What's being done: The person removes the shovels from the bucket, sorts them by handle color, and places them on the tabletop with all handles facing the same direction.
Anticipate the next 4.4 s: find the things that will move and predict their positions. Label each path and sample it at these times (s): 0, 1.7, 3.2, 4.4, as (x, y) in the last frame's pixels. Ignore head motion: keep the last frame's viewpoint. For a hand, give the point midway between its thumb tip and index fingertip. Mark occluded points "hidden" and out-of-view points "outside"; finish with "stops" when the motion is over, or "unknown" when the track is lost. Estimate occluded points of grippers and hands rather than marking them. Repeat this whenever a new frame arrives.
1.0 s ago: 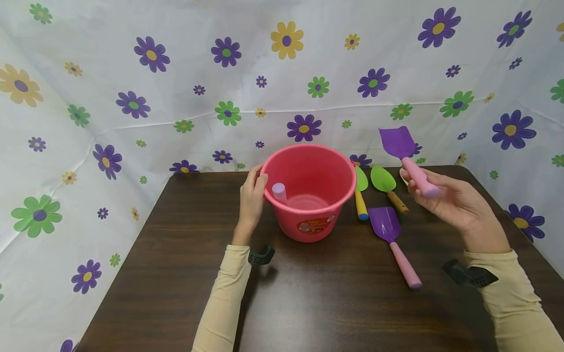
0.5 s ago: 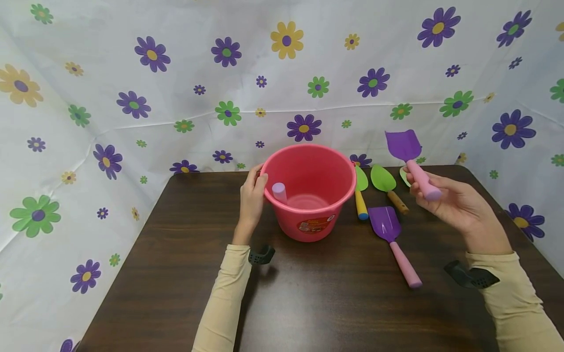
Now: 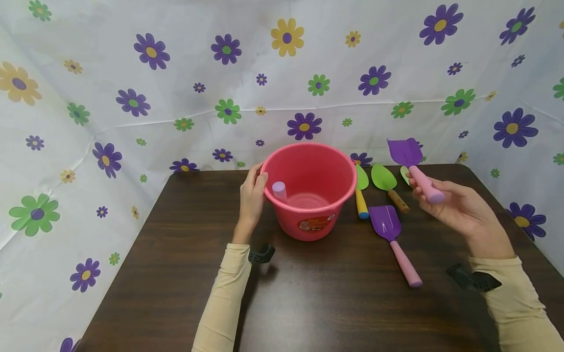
purple shovel with pink handle: (413, 169) (424, 199) (436, 225) (436, 236)
right hand: (430, 178) (440, 203) (456, 229) (454, 248)

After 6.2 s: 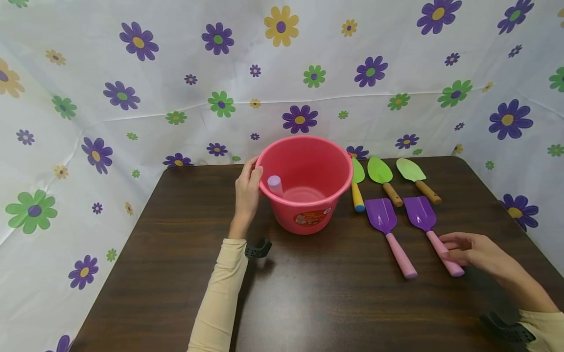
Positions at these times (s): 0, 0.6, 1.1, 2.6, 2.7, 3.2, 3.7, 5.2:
right hand: (446, 247) (452, 229) (440, 221) (380, 191) (375, 189) (355, 178) (346, 172) (298, 183)

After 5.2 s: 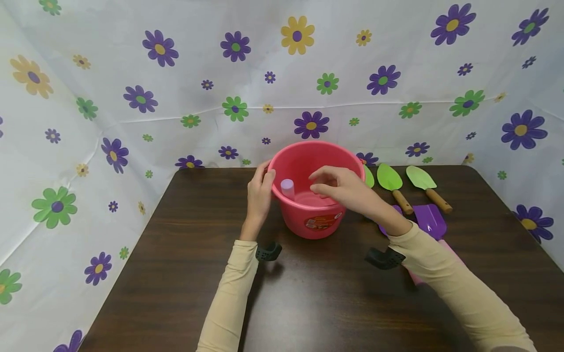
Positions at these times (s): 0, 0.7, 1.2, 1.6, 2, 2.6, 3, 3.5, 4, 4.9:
purple shovel with pink handle: (288, 191) (288, 191) (288, 191) (289, 191) (294, 194) (296, 195) (296, 194) (296, 195) (299, 197) (308, 196)
right hand: (311, 187) (296, 185) (286, 185) (285, 187) (288, 187) (294, 193) (295, 191) (293, 194) (290, 195) (306, 193)

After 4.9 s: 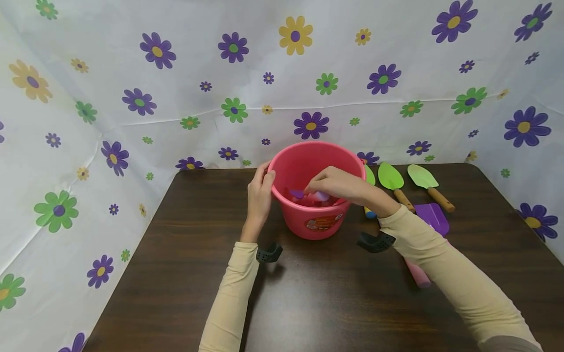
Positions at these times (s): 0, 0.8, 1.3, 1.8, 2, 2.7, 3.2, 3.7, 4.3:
purple shovel with pink handle: (308, 198) (315, 184) (316, 183) (317, 180) (319, 178) (323, 173) (332, 168) (338, 166) (348, 161)
right hand: (306, 195) (321, 177) (323, 173) (329, 168) (334, 165) (348, 154) (359, 153) (368, 150) (378, 148)

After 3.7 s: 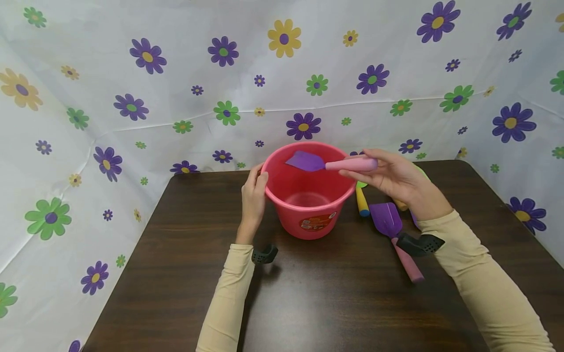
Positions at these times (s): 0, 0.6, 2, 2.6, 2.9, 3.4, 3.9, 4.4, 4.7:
purple shovel with pink handle: (329, 165) (338, 160) (368, 156) (379, 156) (391, 158) (407, 162) (427, 168) (443, 176) (446, 182)
right hand: (357, 149) (368, 147) (408, 147) (421, 150) (436, 152) (456, 158) (472, 165) (489, 176) (493, 183)

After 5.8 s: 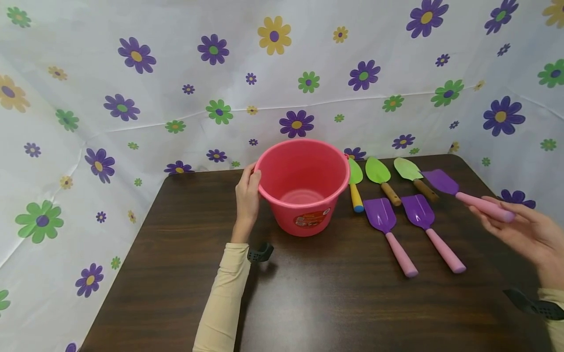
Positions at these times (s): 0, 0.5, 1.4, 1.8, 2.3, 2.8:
purple shovel with pink handle: (460, 196) (466, 200) (472, 208) (473, 211) (472, 215) (473, 216)
right hand: (502, 203) (509, 207) (513, 214) (513, 218) (511, 221) (512, 224)

